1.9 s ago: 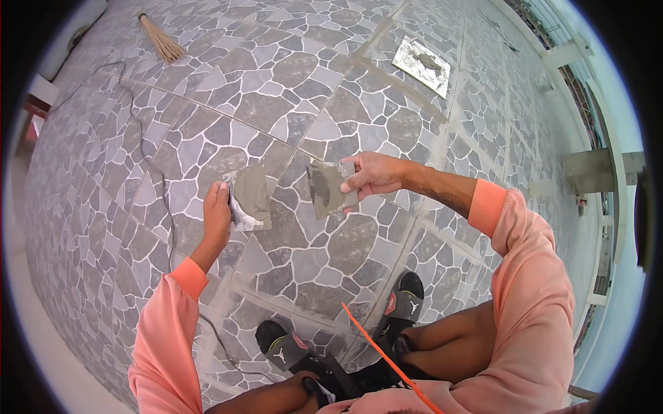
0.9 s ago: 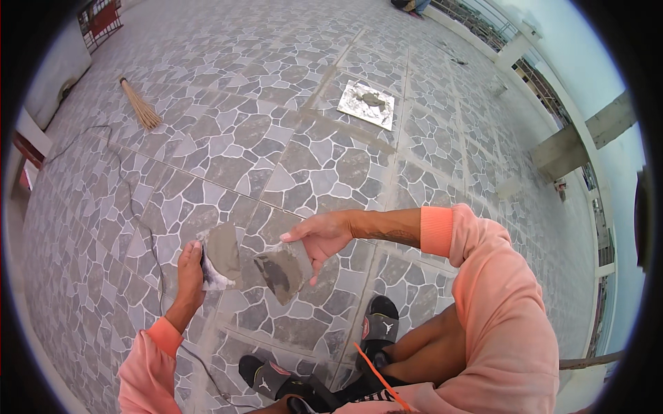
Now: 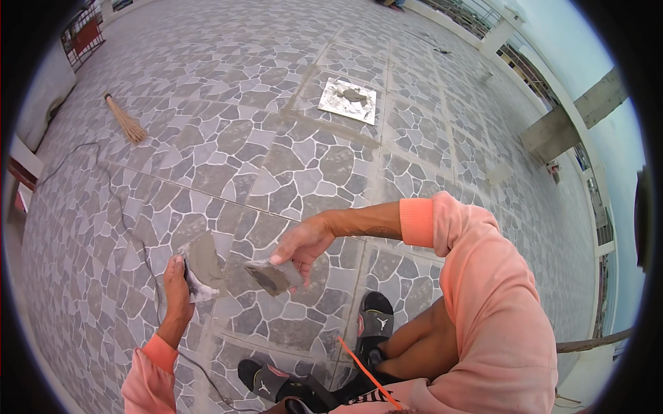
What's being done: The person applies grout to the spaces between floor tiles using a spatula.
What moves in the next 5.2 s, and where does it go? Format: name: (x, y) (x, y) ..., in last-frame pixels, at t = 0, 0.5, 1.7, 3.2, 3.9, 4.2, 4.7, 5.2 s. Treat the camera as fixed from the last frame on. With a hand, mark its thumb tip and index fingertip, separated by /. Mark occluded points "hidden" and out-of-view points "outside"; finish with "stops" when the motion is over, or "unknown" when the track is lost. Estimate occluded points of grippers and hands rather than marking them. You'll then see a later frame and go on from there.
metal scraper blade with grout: (202, 267) (197, 268) (194, 258) (208, 251) (185, 203) (184, 187) (185, 191) (186, 194)
pink rubber grout spatula: (273, 276) (272, 278) (274, 261) (242, 238) (230, 227) (213, 210) (206, 198) (205, 195)
left hand: (180, 258)/(189, 256) (174, 259)/(186, 255) (173, 252)/(183, 247) (187, 247)/(187, 239) (170, 216)/(158, 195) (172, 216)/(164, 190) (175, 224)/(170, 197) (173, 237)/(175, 208)
right hand: (274, 260)/(274, 284) (275, 268)/(271, 282) (271, 241)/(267, 262) (269, 226)/(241, 231) (243, 214)/(235, 217) (228, 195)/(216, 195) (221, 179)/(208, 182) (222, 178)/(208, 181)

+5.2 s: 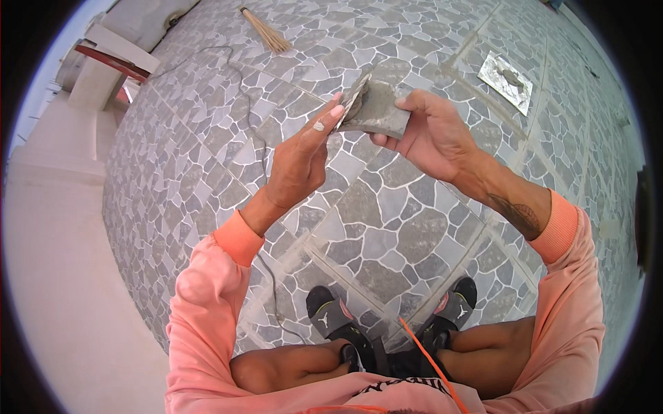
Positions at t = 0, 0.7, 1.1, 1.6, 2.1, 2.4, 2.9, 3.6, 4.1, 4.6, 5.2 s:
metal scraper blade with grout: (353, 100) (349, 102) (329, 107) (343, 139) (341, 122) (341, 118) (340, 128) (352, 148) (324, 134) (308, 146) (340, 81)
pink rubber grout spatula: (377, 109) (381, 103) (391, 83) (392, 88) (371, 118) (394, 114) (412, 87) (391, 139) (420, 142) (399, 136) (422, 151)
left hand: (319, 140)/(341, 109) (312, 134)/(331, 112) (301, 143)/(310, 114) (317, 132)/(325, 128) (319, 114)/(327, 107) (313, 113)/(318, 103) (316, 125)/(323, 116) (334, 130)/(344, 124) (308, 125)/(316, 120) (283, 136)/(296, 133) (293, 44)/(305, 51)
right hand: (403, 98)/(383, 96) (409, 92)/(385, 88) (425, 75)/(397, 72) (404, 111)/(400, 93) (407, 135)/(376, 107) (422, 130)/(397, 106) (430, 111)/(424, 91) (427, 138)/(391, 132) (436, 140)/(428, 137) (402, 142)/(405, 137) (419, 153)/(421, 149)

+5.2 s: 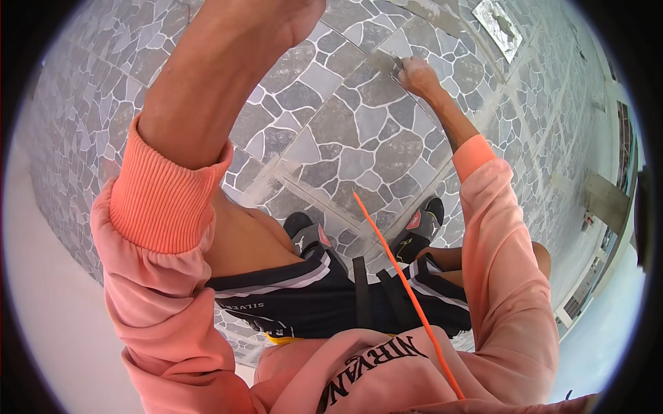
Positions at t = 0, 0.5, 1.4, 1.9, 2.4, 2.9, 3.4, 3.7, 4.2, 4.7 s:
metal scraper blade with grout: (399, 8) (479, 39) (452, 30) hidden hidden hidden hidden hidden (441, 23) (461, 42)
pink rubber grout spatula: (398, 68) (395, 89) (409, 96) (384, 64) (389, 82) (415, 112) (420, 108) (422, 127) (482, 102) (496, 77)
left hand: outside outside/(446, 5) outside outside outside outside outside outside outside (467, 23)/(456, 16)
right hand: (394, 71)/(395, 66) (395, 101)/(396, 93) (413, 104)/(411, 99) (385, 73)/(384, 63) (404, 87)/(395, 77) (420, 123)/(417, 113) (428, 120)/(424, 110) (428, 138)/(424, 129) (489, 119)/(488, 107) (523, 109)/(513, 78)

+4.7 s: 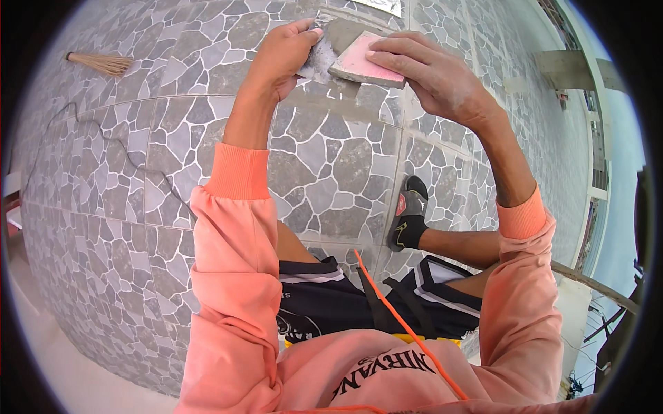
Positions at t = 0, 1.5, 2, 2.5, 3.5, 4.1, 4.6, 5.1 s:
metal scraper blade with grout: (333, 49) (326, 55) (316, 56) (326, 51) (309, 59) (326, 58) hidden hidden
pink rubber grout spatula: (369, 62) (405, 127) (417, 129) (324, 122) (358, 124) (381, 109) (401, 118) (326, 128)
left hand: (322, 32)/(317, 28) (292, 27)/(296, 32) (288, 30)/(296, 36) (297, 19)/(305, 24) (274, 22)/(285, 23) (284, 20)/(295, 23) (277, 20)/(290, 20) (263, 15)/(280, 17)
right hand: (412, 68)/(380, 53) (409, 135)/(405, 129) (413, 133)/(417, 133) (332, 121)/(335, 120) (375, 125)/(370, 116) (388, 124)/(378, 116) (398, 122)/(402, 119) (324, 126)/(322, 125)

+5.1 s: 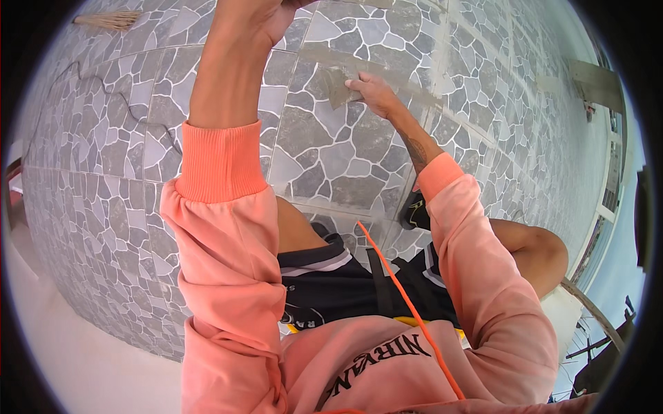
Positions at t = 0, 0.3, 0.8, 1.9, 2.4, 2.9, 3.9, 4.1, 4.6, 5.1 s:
metal scraper blade with grout: hidden hidden hidden hidden hidden hidden hidden hidden (141, 61) (154, 58)
pink rubber grout spatula: (340, 88) (346, 95) (311, 98) (274, 180) (271, 157) (285, 139) (284, 125) (286, 99) (255, 4) (167, 18)
left hand: outside outside (133, 8)/outside unknown
right hand: (338, 85)/(336, 85) (361, 97)/(353, 87) (332, 78)/(302, 80) (285, 194)/(275, 182) (283, 173)/(271, 162) (299, 150)/(286, 140) (298, 134)/(288, 121) (283, 96)/(284, 92) (283, 8)/(263, 11) outside/(156, 15)

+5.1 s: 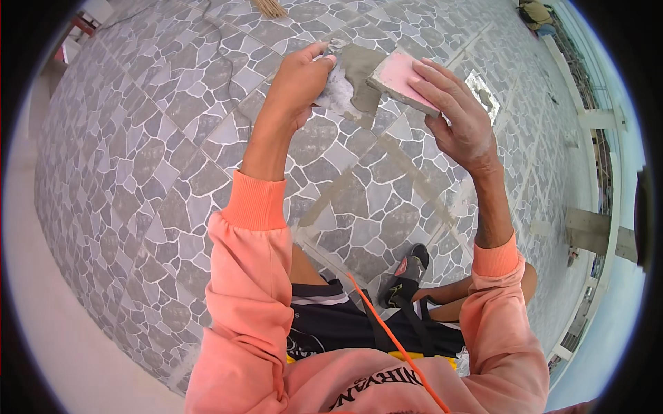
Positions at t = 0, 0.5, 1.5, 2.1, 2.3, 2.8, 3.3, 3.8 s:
metal scraper blade with grout: (349, 81) (353, 87) (345, 99) (342, 94) (347, 96) (346, 99) (353, 108) (345, 110)
pink rubber grout spatula: (405, 82) (392, 101) (395, 151) (409, 144) (407, 143) (395, 148) (381, 148) (375, 151)
left hand: (334, 58)/(329, 51) (339, 67)/(335, 57) (310, 57)/(312, 68) (314, 55)/(318, 62) (318, 56)/(321, 63) (312, 55)/(314, 62) (317, 54)/(320, 61) (315, 56)/(320, 63)
right hand: (436, 109)/(414, 81) (430, 112)/(404, 95) (408, 155)/(397, 147) (424, 153)/(415, 138) (428, 146)/(410, 134) (412, 154)/(395, 143) (380, 159)/(379, 143) (382, 166)/(377, 151)

